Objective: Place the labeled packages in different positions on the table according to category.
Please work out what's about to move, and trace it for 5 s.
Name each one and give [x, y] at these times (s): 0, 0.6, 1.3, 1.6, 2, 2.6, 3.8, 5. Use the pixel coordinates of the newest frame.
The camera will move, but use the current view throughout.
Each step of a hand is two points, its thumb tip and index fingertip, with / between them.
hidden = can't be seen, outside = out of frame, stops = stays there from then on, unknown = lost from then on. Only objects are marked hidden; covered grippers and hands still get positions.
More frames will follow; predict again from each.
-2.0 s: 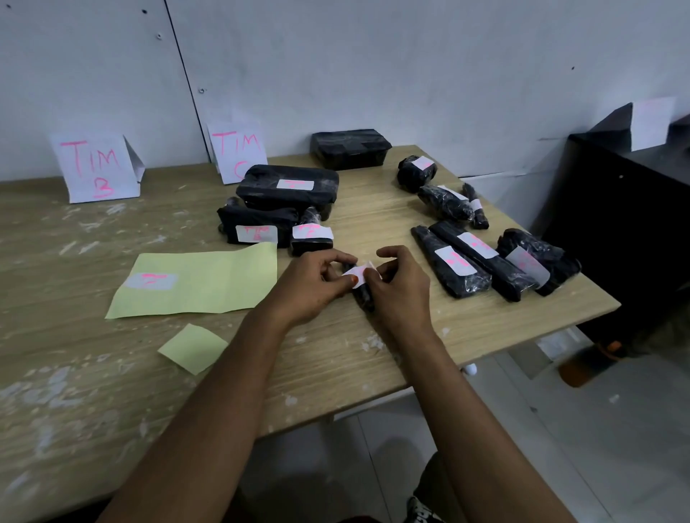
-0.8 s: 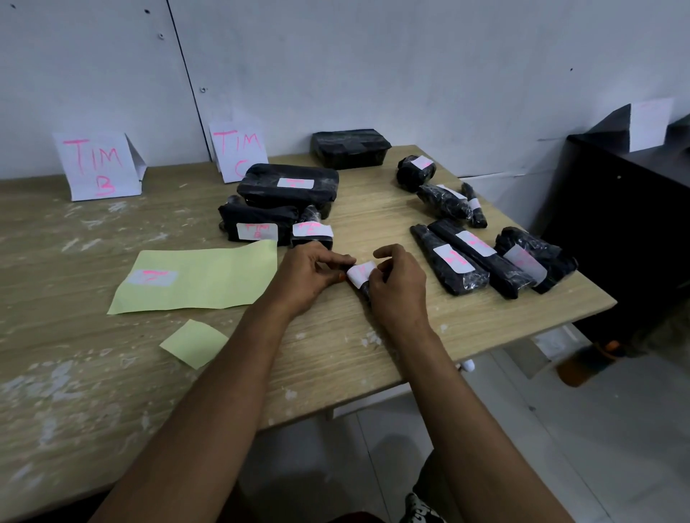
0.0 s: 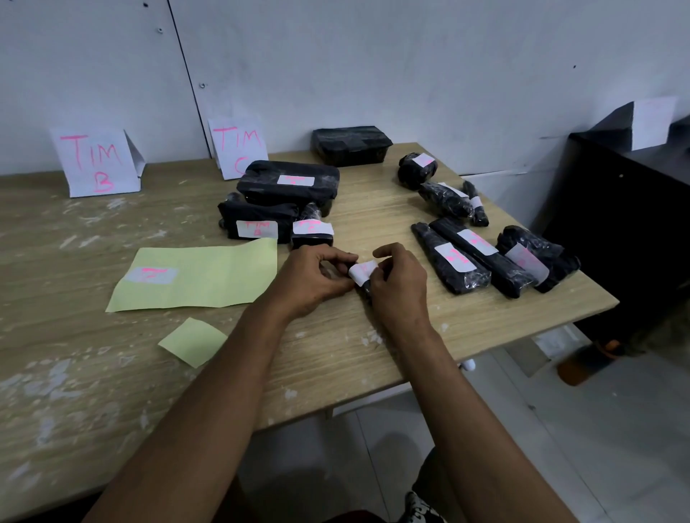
left hand: [354, 282]/[357, 258] [357, 278]/[358, 259] [366, 301]/[362, 258] [354, 291]/[361, 254] [341, 272]/[354, 257] [347, 258]/[345, 254] [347, 259]/[351, 255] [357, 294]/[352, 258]
right hand: [372, 269]/[376, 254] [365, 267]/[375, 254] [374, 269]/[376, 255] [373, 269]/[376, 254] [380, 271]/[373, 255] [374, 271]/[374, 251] [367, 272]/[371, 253] [357, 267]/[366, 255]

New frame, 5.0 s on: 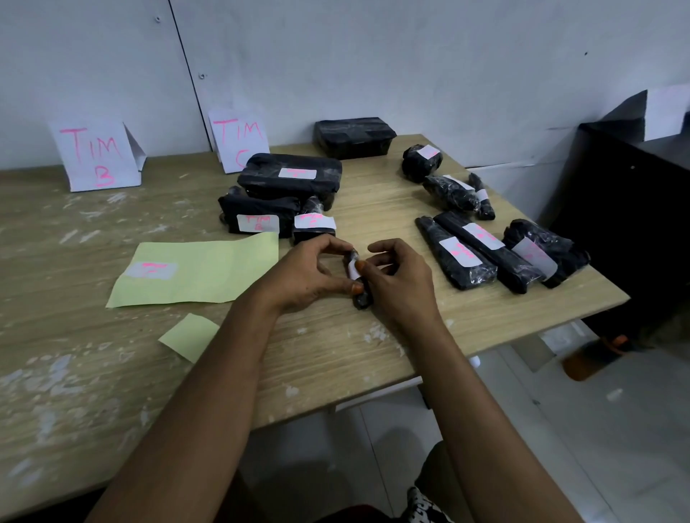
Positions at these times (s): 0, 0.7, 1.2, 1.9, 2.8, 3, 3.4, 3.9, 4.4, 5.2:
slim black wrapped package with white label: [358, 279] [357, 279] [358, 279] [356, 262] [330, 271] [320, 259] [303, 256] [287, 251] [297, 257] [297, 257]
large yellow backing sheet: [199, 271] [199, 271] [199, 271] [199, 271] [199, 271] [199, 271] [199, 271] [191, 276] [179, 288] [174, 272]
white sticker with pink writing: [152, 270] [152, 270] [152, 270] [152, 270] [152, 270] [152, 270] [152, 270] [152, 270] [152, 270] [129, 273]
left hand: [359, 290]/[354, 253] [360, 292]/[357, 252] [359, 292]/[357, 253] [364, 270]/[350, 236] [304, 223]/[310, 221] [248, 222]/[254, 220] [197, 255]/[202, 246] [197, 270]/[183, 247] [104, 275]/[115, 256] [96, 256]/[90, 245]
right hand: [360, 262]/[369, 249] [363, 264]/[351, 255] [371, 272]/[368, 288] [360, 274]/[367, 251] [346, 275]/[343, 271] [334, 261]/[331, 261] [324, 253]/[321, 254] [286, 254]/[287, 254] [174, 278]/[167, 273] [140, 279]/[142, 265]

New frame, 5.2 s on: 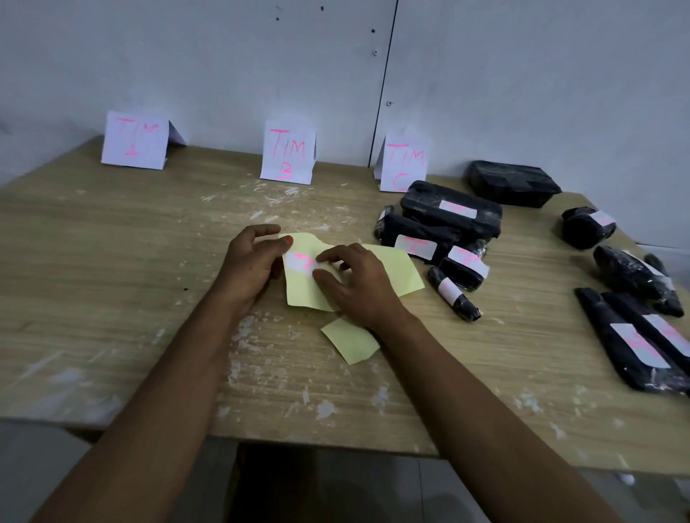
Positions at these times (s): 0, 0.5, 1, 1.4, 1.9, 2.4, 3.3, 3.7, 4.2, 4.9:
large yellow backing sheet: [350, 275] [352, 278] [360, 282] [363, 280] [364, 281] [360, 277] [345, 281] [349, 281] [350, 289] [330, 292]
white sticker with pink writing: [303, 262] [302, 263] [306, 265] [311, 263] [325, 260] [332, 257] [358, 254] [370, 246] [371, 247] [448, 253]
left hand: [289, 242]/[284, 231] [299, 243]/[298, 234] [300, 246]/[304, 233] [313, 245]/[313, 233] [314, 278]/[310, 234] [310, 278]/[309, 238] [297, 280]/[304, 239] [308, 267]/[297, 226] [314, 285]/[325, 271] [446, 243]/[448, 230]
right hand: [316, 271]/[318, 259] [304, 270]/[309, 260] [302, 276]/[311, 266] [313, 266]/[315, 265] [328, 259]/[327, 263] [348, 253]/[345, 260] [384, 246]/[377, 251] [390, 236]/[385, 244] [389, 242]/[382, 254] [436, 262]/[448, 255]

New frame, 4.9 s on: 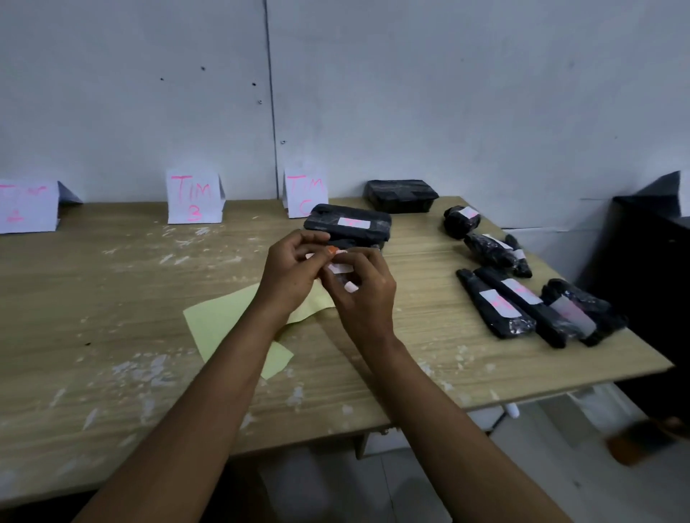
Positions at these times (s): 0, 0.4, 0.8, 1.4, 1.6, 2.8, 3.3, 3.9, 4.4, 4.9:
white sticker with pink writing: [337, 259] [402, 234] [416, 192] [411, 176] [407, 172] [401, 186] stops
left hand: [331, 250]/[330, 239] [399, 226]/[396, 212] [412, 186]/[405, 178] [402, 178]/[398, 167] [397, 174]/[393, 166] [394, 190]/[392, 181] [396, 188]/[396, 188] [394, 189]/[391, 190] stops
right hand: [326, 267]/[336, 260] [393, 240]/[407, 226] [418, 194]/[421, 183] [422, 175]/[431, 173] [417, 169]/[423, 167] [416, 190]/[414, 181] [413, 181]/[406, 179] [411, 184]/[403, 191] [420, 186]/[412, 195] [420, 184]/[413, 183]

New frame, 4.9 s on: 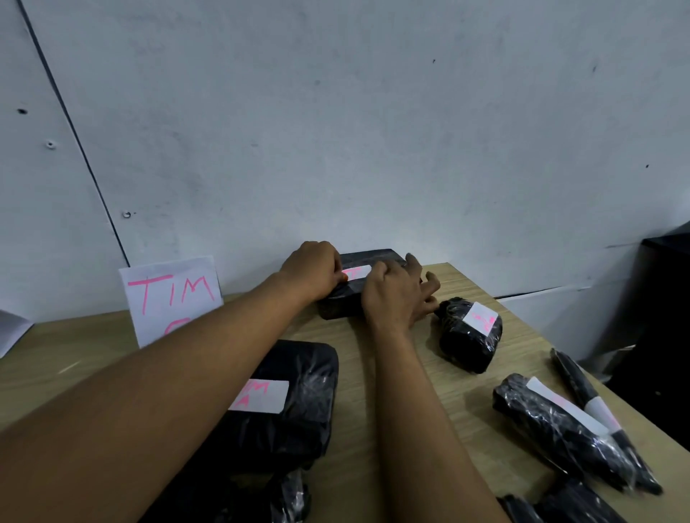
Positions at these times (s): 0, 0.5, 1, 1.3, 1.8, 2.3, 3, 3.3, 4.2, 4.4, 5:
left hand: [344, 274]/[337, 274] [337, 275]/[341, 269] [280, 267]/[292, 254] [151, 359]/[165, 349] outside outside outside outside outside unknown
right hand: [387, 265]/[376, 260] [374, 258]/[372, 253] [339, 282]/[329, 288] [333, 358]/[323, 353] [314, 493]/[303, 519] outside outside outside outside outside outside

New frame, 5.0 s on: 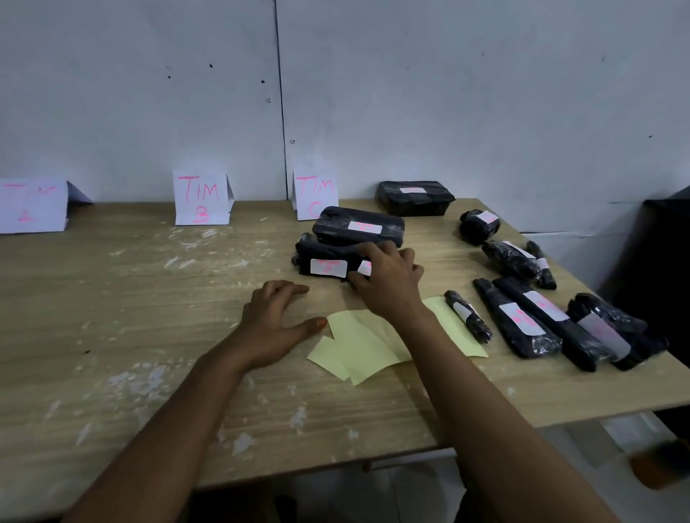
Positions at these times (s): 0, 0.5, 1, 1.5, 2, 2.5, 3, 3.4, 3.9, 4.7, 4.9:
flat rectangular black labeled package: [330, 260] [325, 261] [287, 284] [229, 282] [175, 259] [155, 230] [144, 227] stops
left hand: [326, 322]/[311, 288] [292, 300]/[290, 286] [276, 289]/[260, 255] [209, 285]/[205, 263] [143, 265]/[143, 262] [140, 251]/[122, 229] [145, 243]/[102, 225] [143, 250]/[137, 240] [188, 279]/[195, 273] [337, 286]/[347, 271] [340, 291]/[348, 270]
right hand: [353, 269]/[357, 244] [336, 256]/[331, 240] [297, 267]/[289, 262] [254, 292]/[261, 255] [195, 277]/[206, 252] [177, 251]/[186, 221] [171, 248]/[178, 219] [179, 259]/[184, 250] [210, 292]/[200, 284] [380, 275]/[399, 272] [378, 278]/[393, 277]

